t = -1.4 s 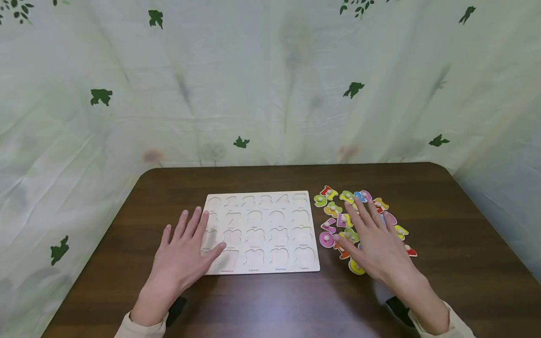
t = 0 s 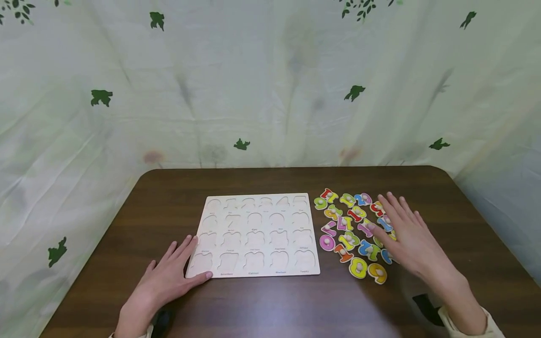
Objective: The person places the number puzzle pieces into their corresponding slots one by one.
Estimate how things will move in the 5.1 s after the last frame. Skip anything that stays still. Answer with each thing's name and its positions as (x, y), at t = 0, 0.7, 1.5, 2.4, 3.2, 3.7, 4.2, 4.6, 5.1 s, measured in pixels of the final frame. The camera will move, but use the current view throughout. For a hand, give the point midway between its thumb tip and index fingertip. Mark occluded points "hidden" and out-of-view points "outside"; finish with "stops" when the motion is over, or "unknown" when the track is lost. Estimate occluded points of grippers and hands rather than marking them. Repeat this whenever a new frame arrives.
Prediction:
pink number 0 puzzle piece: (327, 242) (327, 242) (327, 242) (327, 242) (326, 242) (326, 240) (313, 229) (290, 220) (260, 206)
right hand: (366, 210) (372, 217) (362, 226) (320, 237) (318, 243) (318, 242) (305, 229) (282, 221) (254, 206)

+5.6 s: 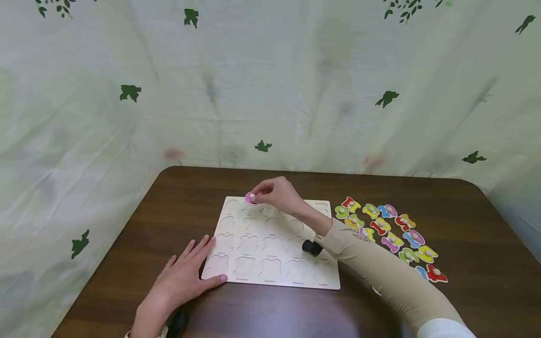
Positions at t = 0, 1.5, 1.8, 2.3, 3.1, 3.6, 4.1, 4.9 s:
pink number 0 puzzle piece: (251, 198) (230, 208) stops
right hand: (244, 198) (224, 203) (229, 199) (248, 202) (319, 224) (348, 247) (357, 263) (359, 270)

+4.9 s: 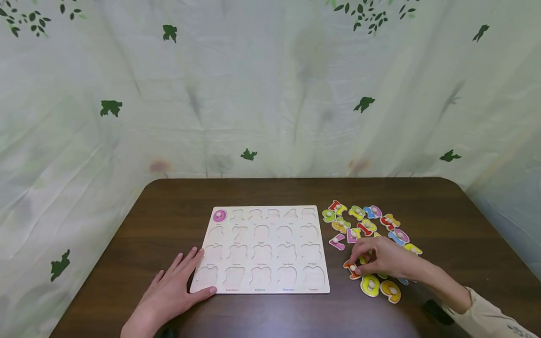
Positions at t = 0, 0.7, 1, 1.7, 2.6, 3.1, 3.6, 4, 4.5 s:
orange number 1 puzzle piece: (353, 269) (348, 260) (338, 247) (280, 222) (239, 213) stops
right hand: (343, 270) (338, 259) (328, 247) (272, 222) (231, 211) (228, 216) (235, 205) (249, 202) (282, 210)

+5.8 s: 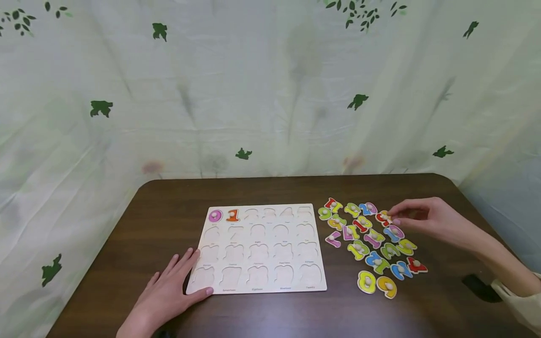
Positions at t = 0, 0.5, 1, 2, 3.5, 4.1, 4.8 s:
right hand: (383, 220) (381, 228) (389, 234) (403, 243) (379, 220) (387, 215) (395, 225)

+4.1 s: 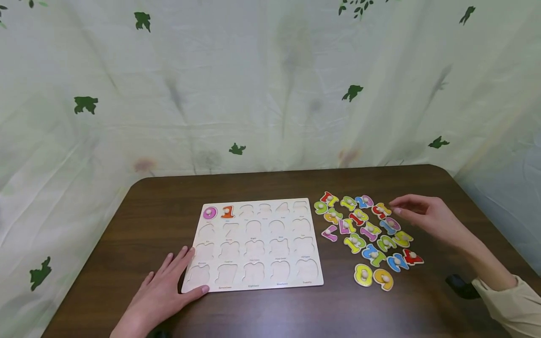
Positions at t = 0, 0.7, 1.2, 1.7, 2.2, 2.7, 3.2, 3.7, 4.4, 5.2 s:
blue number 2 puzzle piece: (397, 263) (397, 263) (397, 263) (397, 263) (397, 263) (397, 263) (394, 265) (391, 260) (356, 236) (300, 212)
right hand: (384, 208) (392, 219) (393, 226) (398, 236) (403, 248) (391, 256) (386, 265) (384, 260) (351, 237) (294, 213)

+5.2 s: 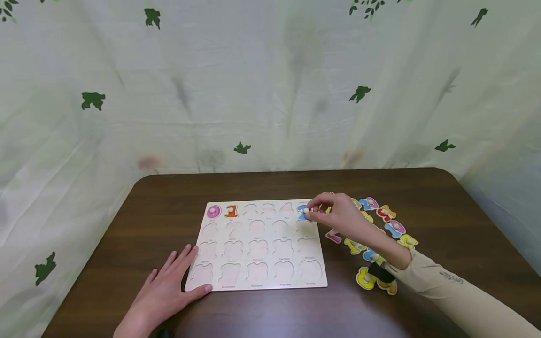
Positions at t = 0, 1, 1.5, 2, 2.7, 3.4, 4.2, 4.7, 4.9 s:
blue number 2 puzzle piece: (304, 213) (250, 209) stops
right hand: (298, 214) (244, 208) (242, 211) (249, 203) (305, 208) (370, 217) (391, 244) (380, 248) (381, 248)

